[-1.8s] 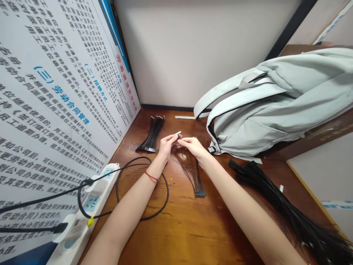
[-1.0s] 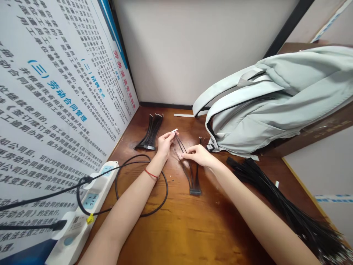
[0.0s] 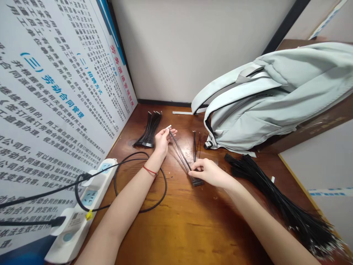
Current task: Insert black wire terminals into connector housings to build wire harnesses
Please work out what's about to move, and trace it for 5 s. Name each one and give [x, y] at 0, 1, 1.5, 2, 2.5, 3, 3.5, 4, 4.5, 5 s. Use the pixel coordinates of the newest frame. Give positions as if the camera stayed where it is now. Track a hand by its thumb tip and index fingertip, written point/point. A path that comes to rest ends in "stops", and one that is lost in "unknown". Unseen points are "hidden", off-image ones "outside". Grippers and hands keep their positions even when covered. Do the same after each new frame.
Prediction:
left hand: [169, 128]/[171, 128] [174, 127]/[174, 129] [175, 127]/[175, 130] [176, 127]/[175, 130] [177, 130]/[174, 126] [177, 131]/[175, 128] [179, 132]/[176, 128] stops
right hand: [189, 172]/[195, 177] [197, 178]/[194, 172] [195, 168]/[194, 167] [182, 136]/[180, 138] [180, 130]/[180, 129] stops

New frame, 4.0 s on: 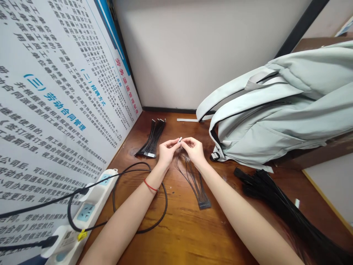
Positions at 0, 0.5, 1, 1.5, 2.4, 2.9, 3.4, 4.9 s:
black wire harness with white and dark connectors: [193, 175] [194, 176] [194, 175] [195, 176] [191, 173] [191, 173] [189, 173] [186, 173]
left hand: [183, 143]/[180, 139] [182, 143]/[180, 140] [183, 143]/[181, 140] [185, 145]/[182, 141] [179, 140]/[178, 137] [179, 140]/[178, 139] [178, 139]/[178, 139] [176, 138]/[175, 139]
right hand: [180, 141]/[181, 142] [180, 142]/[181, 142] [180, 141]/[182, 142] [181, 142]/[185, 142] [180, 142]/[180, 144] [178, 144]/[178, 145] [177, 145]/[178, 146] [196, 199]/[195, 199]

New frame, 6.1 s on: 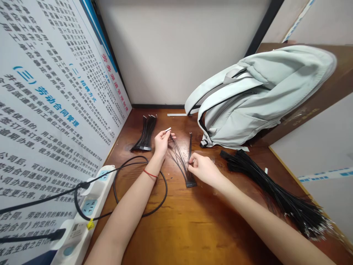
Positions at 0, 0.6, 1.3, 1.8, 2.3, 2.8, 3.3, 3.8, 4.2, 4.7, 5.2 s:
left hand: [172, 129]/[170, 131] [172, 129]/[171, 131] [172, 131]/[170, 130] [173, 132]/[171, 129] [176, 133]/[173, 130] [176, 133]/[174, 130] [178, 135]/[175, 131] [177, 136]/[176, 132] [176, 135]/[174, 131] [173, 131]/[170, 129] [175, 132]/[174, 134]
right hand: [191, 166]/[190, 165] [185, 136]/[183, 139] [177, 130]/[176, 130] [175, 132]/[175, 133] [175, 132]/[175, 133] [175, 132]/[175, 133] [176, 132]/[176, 134] [176, 133]/[176, 135] [175, 133]/[175, 134] [174, 134]/[174, 136] [176, 131]/[174, 133]

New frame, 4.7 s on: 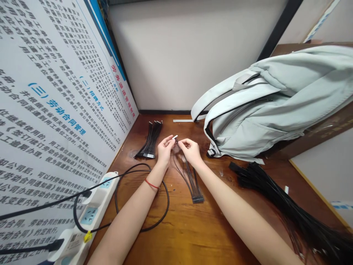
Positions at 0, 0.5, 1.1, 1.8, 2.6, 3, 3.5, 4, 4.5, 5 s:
left hand: [176, 139]/[174, 136] [179, 140]/[178, 142] stops
right hand: [178, 142]/[178, 145] [180, 139]/[179, 142] [200, 182]/[195, 177] [200, 187]/[192, 179] [191, 162]/[189, 164] [185, 147]/[185, 149] [188, 142]/[186, 144] [187, 142]/[188, 140] [181, 143]/[184, 141] [183, 142]/[183, 140]

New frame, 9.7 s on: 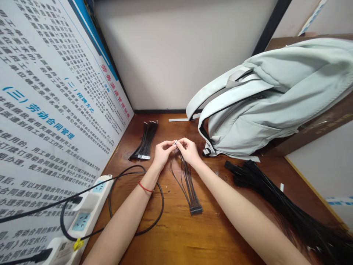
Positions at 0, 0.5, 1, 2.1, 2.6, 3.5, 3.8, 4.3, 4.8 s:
black wire harness with white and dark connectors: [186, 178] [183, 174] stops
left hand: [178, 146]/[176, 142] [173, 141]/[171, 138] [174, 142]/[171, 138] [172, 141]/[168, 138] stops
right hand: [176, 142]/[176, 145] [174, 144]/[174, 143] [173, 144]/[173, 144] [193, 187]/[194, 190] [196, 195]/[198, 200] [185, 163]/[181, 164] [181, 155]/[180, 156] [175, 144]/[176, 145] [179, 148]/[178, 148]

